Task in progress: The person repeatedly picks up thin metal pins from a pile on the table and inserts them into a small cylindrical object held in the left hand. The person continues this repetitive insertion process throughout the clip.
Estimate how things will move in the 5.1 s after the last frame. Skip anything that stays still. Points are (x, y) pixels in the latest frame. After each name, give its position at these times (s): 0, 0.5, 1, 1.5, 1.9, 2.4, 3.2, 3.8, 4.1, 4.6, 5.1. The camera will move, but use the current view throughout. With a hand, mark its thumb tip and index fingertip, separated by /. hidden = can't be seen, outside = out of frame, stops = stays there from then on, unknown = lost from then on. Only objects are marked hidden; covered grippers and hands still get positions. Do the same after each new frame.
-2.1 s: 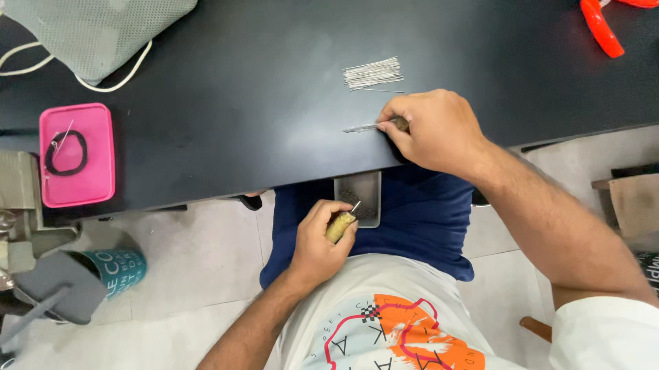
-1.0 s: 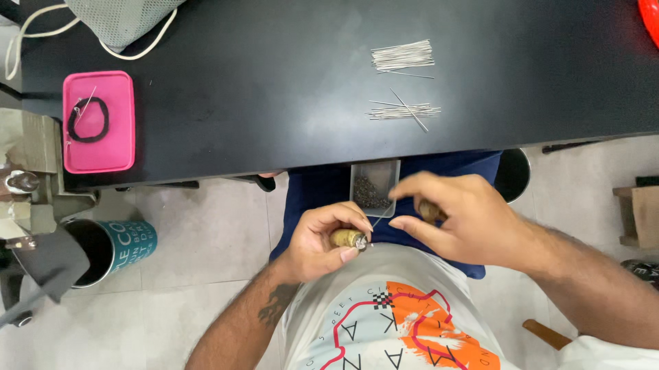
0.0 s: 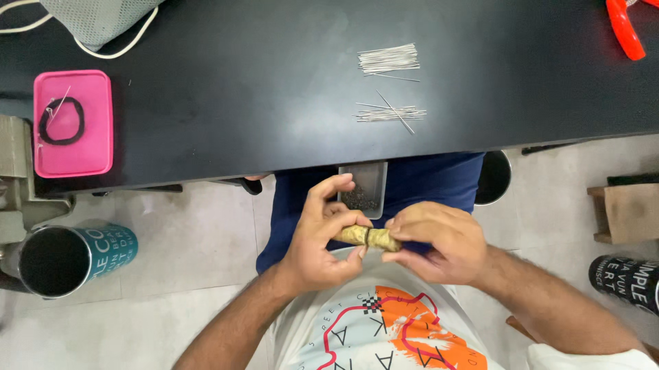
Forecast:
yellow cylindrical tool with metal rod tip: (353, 234) hidden hidden hidden hidden (356, 225) (349, 207) (346, 223) (349, 225) (341, 247) (349, 253)
short yellow cylindrical winding cap: (384, 239) (379, 229) (378, 219) (378, 215) (378, 216) (382, 215) (413, 114) (434, 111) (422, 113) (416, 171) (409, 236)
thin metal pin: hidden hidden hidden hidden hidden hidden hidden hidden (380, 113) (371, 241) (375, 249)
left hand: (366, 243)/(366, 222) (354, 223)/(365, 220) (358, 221)/(366, 212) (356, 217)/(365, 204) (354, 217)/(369, 206) (360, 220)/(362, 191) (359, 208)/(356, 183) (350, 224)/(354, 195) (356, 228)/(359, 201) (345, 249)/(355, 227) (360, 268)/(370, 248)
right hand: (389, 249)/(385, 241) (373, 248)/(369, 203) (375, 247)/(371, 202) (373, 243)/(376, 197) (376, 207)/(384, 226) (376, 213)/(382, 220) (400, 119)/(400, 108) (414, 110)/(410, 105) (406, 114)/(403, 111) (386, 218)/(385, 221) (388, 241)/(393, 242)

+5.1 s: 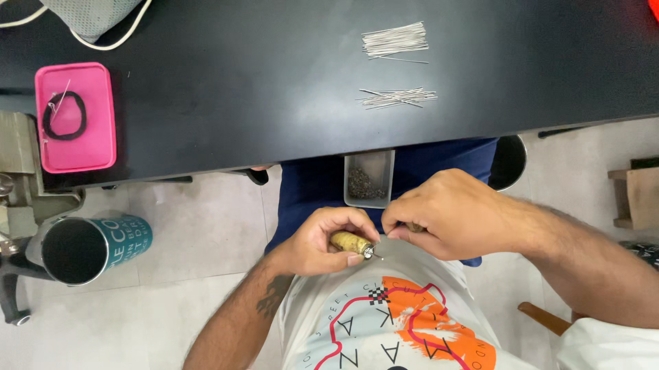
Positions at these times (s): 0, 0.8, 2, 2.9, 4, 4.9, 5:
yellow cylindrical tool with metal rod tip: (352, 244) (346, 219) hidden hidden (361, 220) (355, 211) (351, 218)
short yellow cylindrical winding cap: (414, 226) (397, 209) (382, 215) (380, 205) (404, 187) (435, 97) (444, 112)
thin metal pin: (379, 239) (366, 209) (370, 234) hidden hidden hidden hidden
left hand: (364, 258)/(374, 239) (364, 226)/(363, 209) (358, 212)/(374, 192) (354, 204)/(365, 195) (372, 218)/(366, 196) (366, 218)/(367, 191) (357, 219)/(359, 188)
right hand: (392, 232)/(398, 233) (399, 223)/(408, 204) (386, 213)/(392, 204) (386, 214)/(387, 198) (400, 197)/(398, 177) (413, 98)/(410, 96) (414, 112)/(410, 107)

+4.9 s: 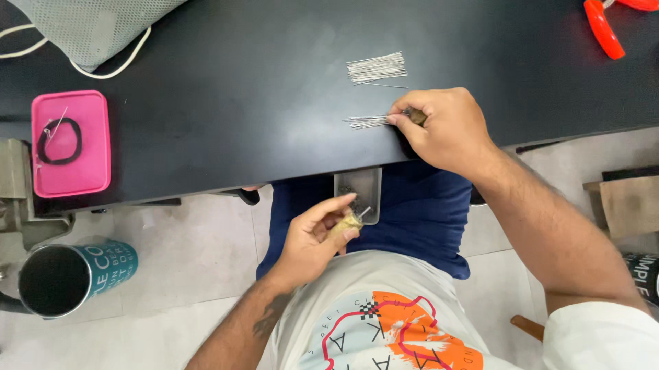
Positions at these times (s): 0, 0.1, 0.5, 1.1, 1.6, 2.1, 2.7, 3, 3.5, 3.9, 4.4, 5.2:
yellow cylindrical tool with metal rod tip: (346, 224) (343, 231) (346, 262) (346, 255) (339, 232) (345, 234) (357, 240) hidden hidden hidden hidden (352, 235)
short yellow cylindrical winding cap: (415, 116) (423, 129) (417, 152) (405, 189) (396, 221) (388, 227) (387, 239) (376, 229) (372, 224) (376, 224) (374, 223) (397, 201)
thin metal pin: hidden hidden (382, 237) (384, 236) (362, 219) (364, 223) (366, 228) (365, 231) (363, 237) hidden hidden hidden
left hand: (356, 231)/(357, 205) (348, 232)/(348, 201) (348, 276)/(366, 246) (352, 265)/(365, 240) (356, 237)/(353, 220) (360, 240)/(360, 223) (365, 248)/(363, 242) (351, 222)/(362, 219) (350, 222)/(358, 213) (352, 228)/(365, 215) (349, 222)/(362, 213) (366, 232)/(357, 214)
right hand: (395, 117)/(393, 115) (397, 130)/(392, 126) (388, 241)/(384, 250) (388, 241)/(385, 246) (390, 231)/(394, 215) (398, 234)/(403, 224) (385, 206)/(403, 256) (371, 251)/(374, 209) (372, 245)/(377, 216) (371, 233)/(368, 221) (376, 209)/(390, 233) (398, 207)/(384, 185)

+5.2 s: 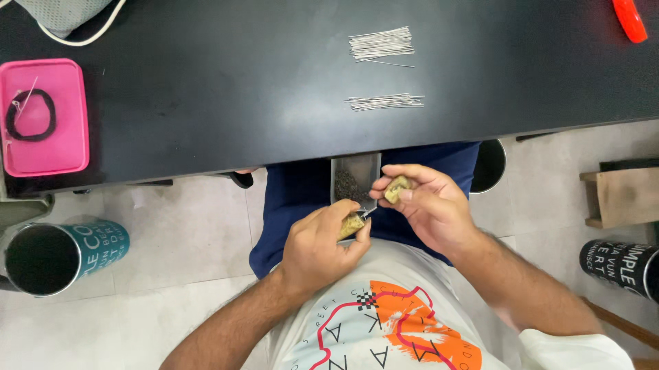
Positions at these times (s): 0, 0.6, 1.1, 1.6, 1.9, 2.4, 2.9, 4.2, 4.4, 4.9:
yellow cylindrical tool with metal rod tip: (350, 224) (343, 202) (336, 228) (341, 245) (332, 226) (341, 223) (354, 232) (353, 216) stops
short yellow cylindrical winding cap: (397, 189) (413, 100) (431, 155) (422, 173) (416, 183) (391, 214) (385, 236) (381, 216) (372, 210) (375, 209)
thin metal pin: hidden (369, 102) (375, 156) (382, 227) (361, 204) (361, 232) (360, 260) (361, 227) (362, 223) hidden
left hand: (365, 221)/(355, 202) (352, 202)/(352, 180) (343, 224)/(345, 201) (356, 260)/(363, 233) (352, 239)/(351, 217) (357, 229)/(354, 210) (367, 240)/(364, 218) (353, 211)/(374, 203) (349, 210)/(359, 200) (353, 210)/(364, 198)
right hand: (399, 195)/(384, 172) (395, 105)/(393, 91) (395, 147)/(392, 143) (400, 227)/(381, 230) (409, 200)/(391, 175) (392, 226)/(399, 206) (377, 255)/(391, 232) (384, 199)/(395, 233) (377, 216)/(379, 203) (372, 218)/(376, 197)

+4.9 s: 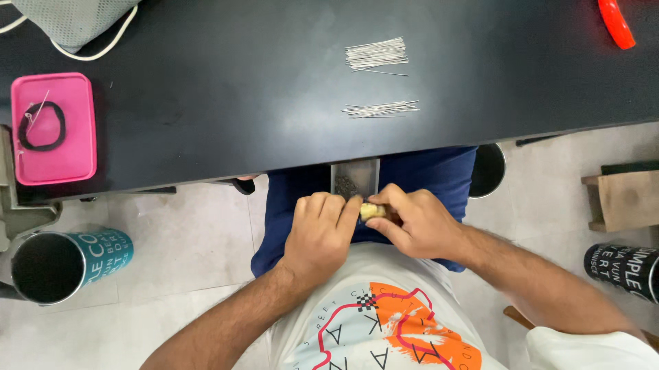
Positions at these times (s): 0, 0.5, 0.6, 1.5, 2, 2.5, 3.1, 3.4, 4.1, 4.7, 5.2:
yellow cylindrical tool with metal rod tip: (352, 220) (353, 223) (356, 220) (336, 223) (339, 249) (330, 228) (337, 228) (345, 235) hidden hidden hidden
short yellow cylindrical winding cap: (373, 211) (385, 202) (394, 192) (428, 118) (417, 153) (406, 189) (382, 218) (376, 240) (372, 221) (374, 220) (377, 219)
thin metal pin: hidden hidden hidden hidden (371, 235) (359, 207) hidden hidden (359, 235) hidden hidden
left hand: (350, 211)/(361, 200) (368, 223)/(356, 196) (366, 219)/(358, 203) (344, 223)/(346, 199) (350, 265)/(362, 237) (347, 238)/(349, 213) (354, 233)/(356, 216) (360, 244)/(361, 224) (346, 218)/(368, 204) (345, 210)/(360, 188) (350, 212)/(363, 187)
right hand: (370, 220)/(374, 199) (380, 208)/(375, 192) (393, 198)/(384, 180) (403, 117)/(400, 112) (383, 223)/(373, 228) (405, 198)/(384, 186) (389, 226)/(394, 209) (383, 243)/(380, 245) (378, 221)/(378, 216) (370, 213)/(376, 218) (373, 204)/(380, 230)

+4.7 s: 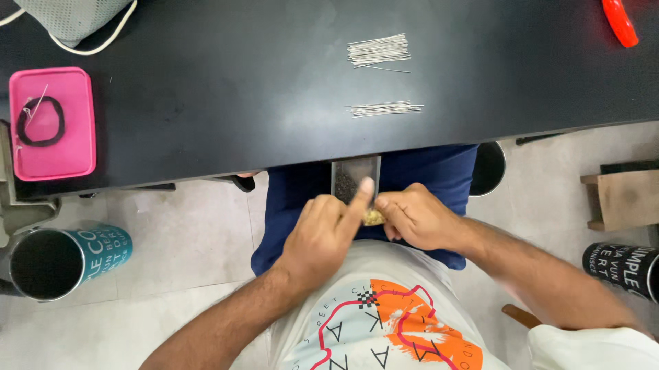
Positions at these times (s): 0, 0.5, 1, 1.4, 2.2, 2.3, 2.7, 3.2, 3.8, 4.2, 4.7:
yellow cylindrical tool with metal rod tip: hidden hidden (350, 211) (347, 229) (347, 234) (348, 234) (349, 233) (336, 205) (337, 237) (340, 244) (332, 225)
short yellow cylindrical winding cap: (374, 217) (376, 216) (377, 217) (388, 204) (403, 212) (403, 213) (402, 212) (414, 110) (406, 149) (400, 175) (392, 210)
thin metal pin: hidden hidden hidden hidden hidden hidden hidden hidden (370, 219) (381, 220) (354, 207)
left hand: (345, 207)/(360, 185) (350, 209)/(363, 184) (347, 209)/(367, 186) (363, 225)/(351, 195) (366, 233)/(366, 217) (367, 233)/(368, 218) (368, 230)/(371, 215) (347, 206)/(348, 187) (344, 238)/(351, 216) (352, 260)/(359, 236) (353, 236)/(349, 214)
right hand: (369, 210)/(376, 215) (372, 201)/(379, 227) (373, 193)/(382, 222) (381, 212)/(385, 198) (374, 214)/(375, 214) (376, 214)/(375, 216) (375, 213)/(376, 216) (398, 111)/(397, 94) (384, 191)/(382, 196) (395, 228)/(375, 231) (387, 220)/(383, 205)

